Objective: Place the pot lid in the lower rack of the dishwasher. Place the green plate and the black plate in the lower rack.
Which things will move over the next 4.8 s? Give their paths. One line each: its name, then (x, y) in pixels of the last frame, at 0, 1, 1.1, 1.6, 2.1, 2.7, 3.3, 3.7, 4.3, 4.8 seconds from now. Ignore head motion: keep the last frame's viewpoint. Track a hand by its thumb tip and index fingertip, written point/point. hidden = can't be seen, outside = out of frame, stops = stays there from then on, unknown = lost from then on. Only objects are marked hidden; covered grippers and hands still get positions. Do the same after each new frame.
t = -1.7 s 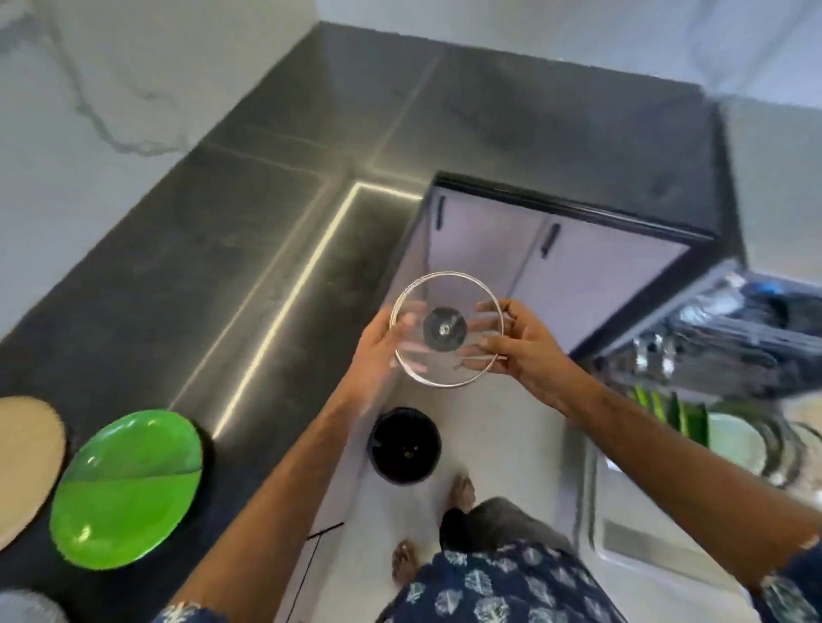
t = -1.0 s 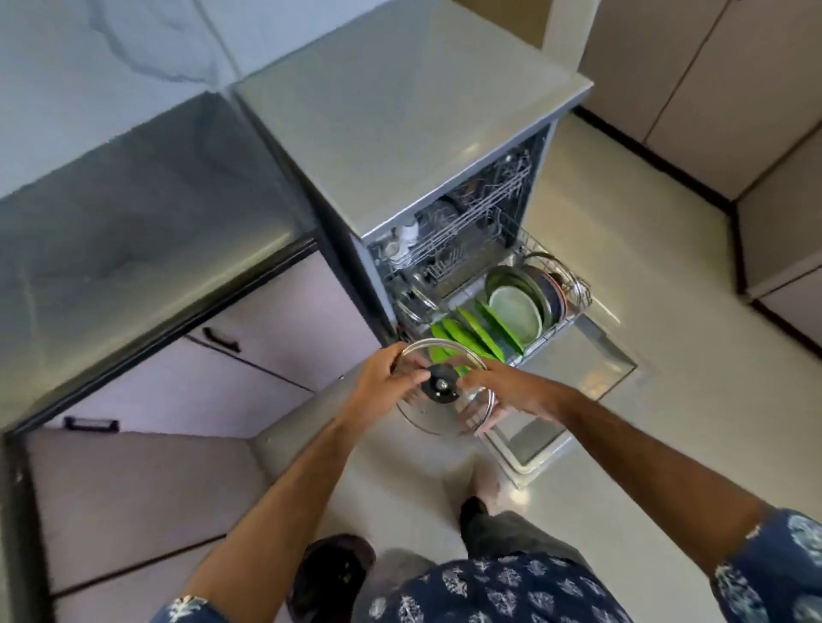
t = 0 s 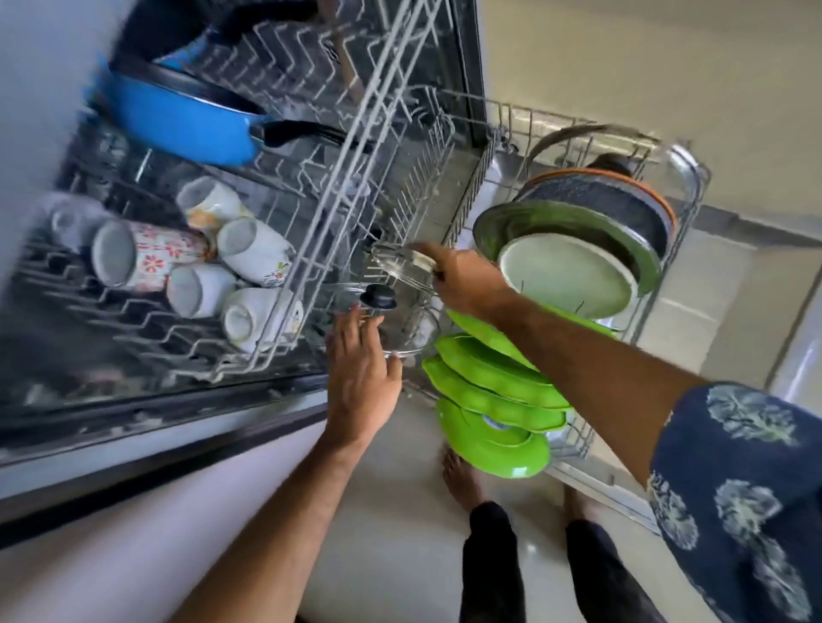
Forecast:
small glass pot lid with black knob: (406, 263) (388, 266) (389, 267) (394, 265) stops
left hand: (395, 359)/(378, 323) (391, 334)/(375, 315) (391, 335)/(375, 316) (393, 334)/(376, 315) (402, 355)/(381, 325) outside unknown
right hand: (438, 273)/(414, 241) (417, 275)/(380, 245) (420, 276)/(383, 244) (420, 290)/(390, 245) (434, 310)/(411, 255) outside unknown

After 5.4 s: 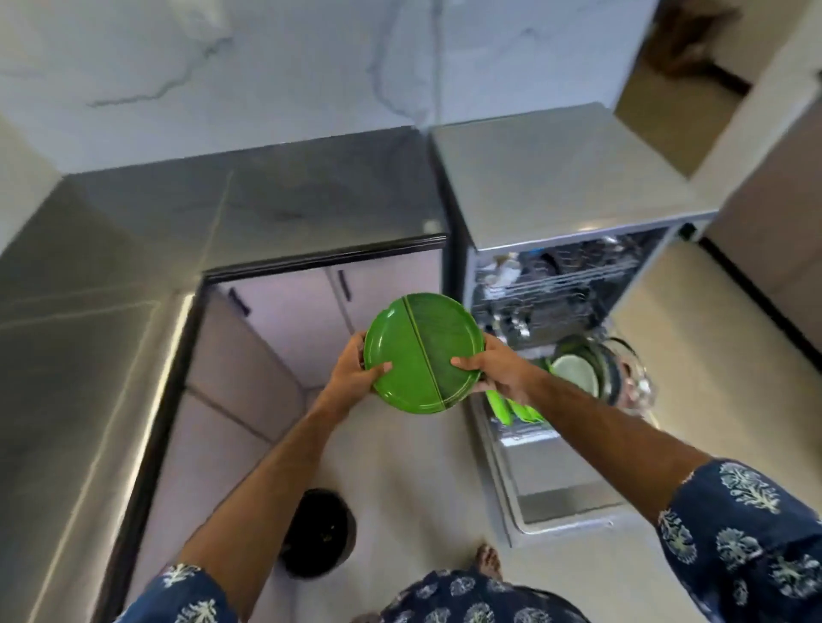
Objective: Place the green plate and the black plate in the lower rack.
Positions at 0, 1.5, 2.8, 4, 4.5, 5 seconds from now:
small round green plate: (423, 352) (567, 316) (559, 303) (551, 322) stops
left hand: (392, 373)/(377, 344) (532, 333)/(540, 320) (531, 330)/(532, 323) (537, 339)/(542, 326) (479, 343)/(472, 314) (189, 525)/(143, 495)
right hand: (452, 368)/(449, 343) (570, 332)/(577, 324) (563, 320)/(570, 305) (556, 343)/(564, 326) (491, 343)/(495, 309) (239, 444)/(218, 393)

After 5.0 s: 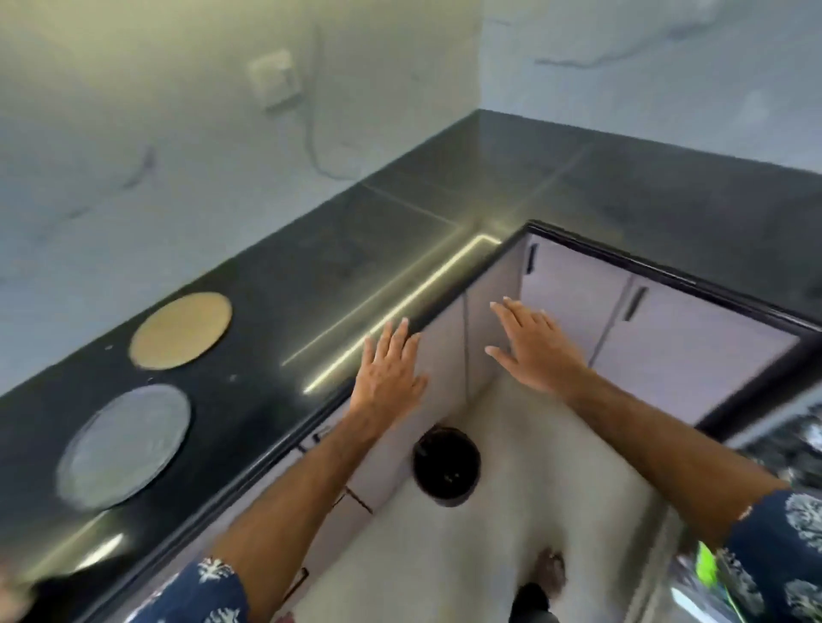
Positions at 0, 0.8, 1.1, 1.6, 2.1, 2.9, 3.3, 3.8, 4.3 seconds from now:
dark grey speckled plate: (125, 446) (125, 446) (138, 442) (202, 421) (373, 359) outside outside outside outside
left hand: (424, 372)/(413, 332) (177, 465)/(146, 452) (193, 461)/(181, 445) (220, 471)/(230, 433) (319, 366)/(320, 348) outside outside outside outside
right hand: (488, 348)/(498, 303) (243, 385)/(234, 366) (218, 397)/(218, 381) (220, 391)/(223, 383) (407, 365)/(405, 337) outside outside outside outside

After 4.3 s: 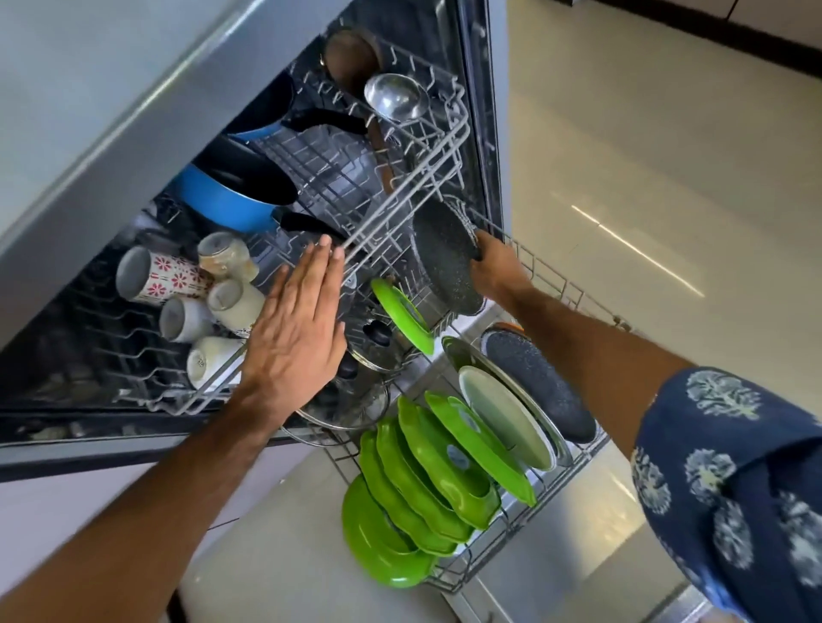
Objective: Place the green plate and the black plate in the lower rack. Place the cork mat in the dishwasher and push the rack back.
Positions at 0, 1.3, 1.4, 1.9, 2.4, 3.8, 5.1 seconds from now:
dark grey speckled plate: (447, 254) (430, 264) (428, 270) (427, 280) (431, 281) hidden hidden
right hand: (479, 265)/(465, 240) (447, 263)/(445, 241) (448, 276)/(445, 254) (451, 290)/(443, 268) (445, 303)/(452, 269) unknown

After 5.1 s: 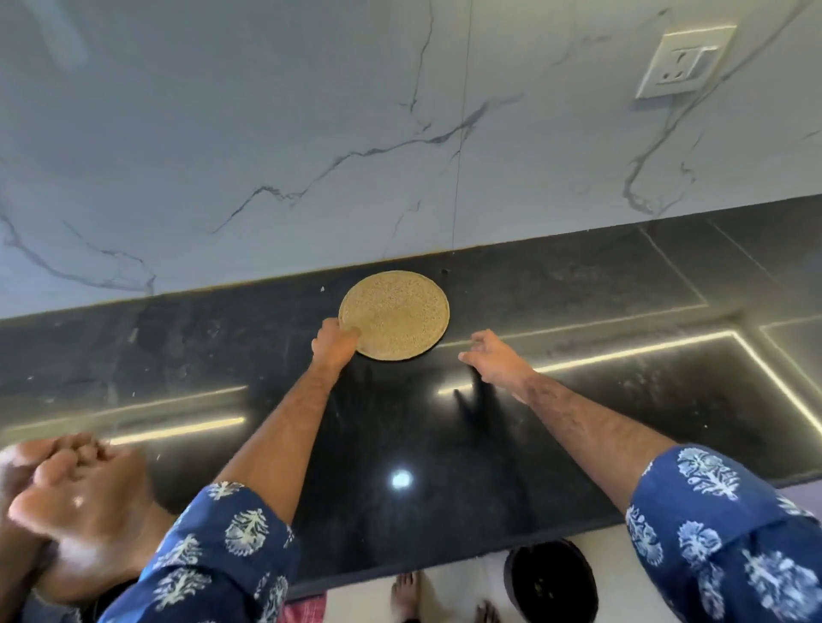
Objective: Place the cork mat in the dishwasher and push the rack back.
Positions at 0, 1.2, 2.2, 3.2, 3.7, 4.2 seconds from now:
round tan cork mat: (394, 315) (700, 521) hidden hidden hidden outside
left hand: (355, 334)/(343, 326) (615, 439)/(619, 407) unknown
right hand: (460, 356)/(471, 339) (767, 585)/(775, 561) unknown

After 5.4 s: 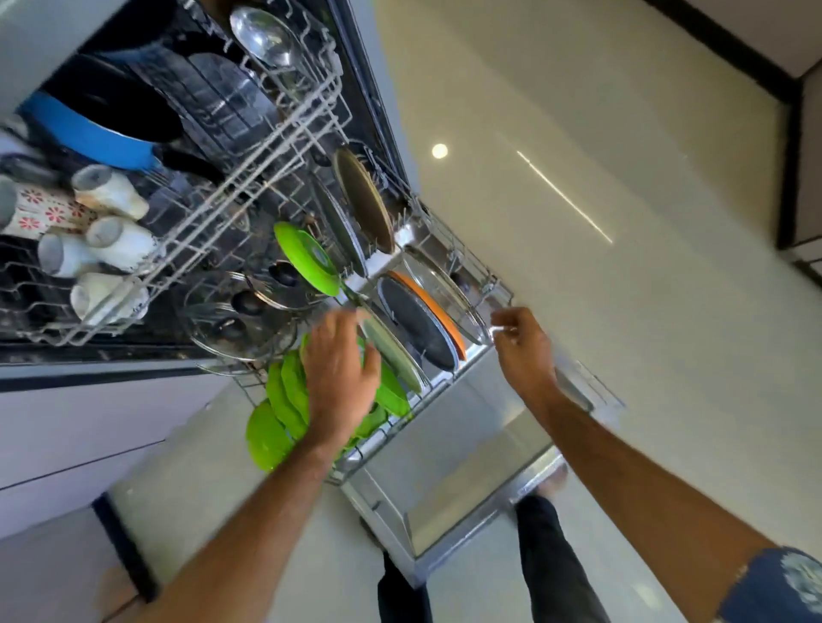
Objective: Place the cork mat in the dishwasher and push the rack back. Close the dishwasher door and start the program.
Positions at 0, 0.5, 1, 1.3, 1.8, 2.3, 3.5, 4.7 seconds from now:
lower wire dishwasher rack: (353, 308) (358, 312) (332, 285) (319, 272) (298, 254) (269, 231) (272, 239) hidden
stainless steel dishwasher door: (450, 430) (450, 430) (450, 430) (450, 430) (450, 430) (450, 430) (450, 430) (438, 388)
left hand: (371, 345)/(368, 318) (398, 436)/(401, 432) (366, 389)/(368, 388) (348, 364)/(346, 363) (317, 322)/(319, 335) (293, 290)/(299, 299) (351, 385)/(362, 383) (450, 529)/(459, 525)
right hand: (503, 333)/(497, 318) (455, 367)/(468, 358) (420, 335)/(431, 328) (403, 317)/(409, 312) (377, 284)/(385, 279) (352, 267)/(359, 252) (437, 331)/(434, 323) (535, 470)/(530, 467)

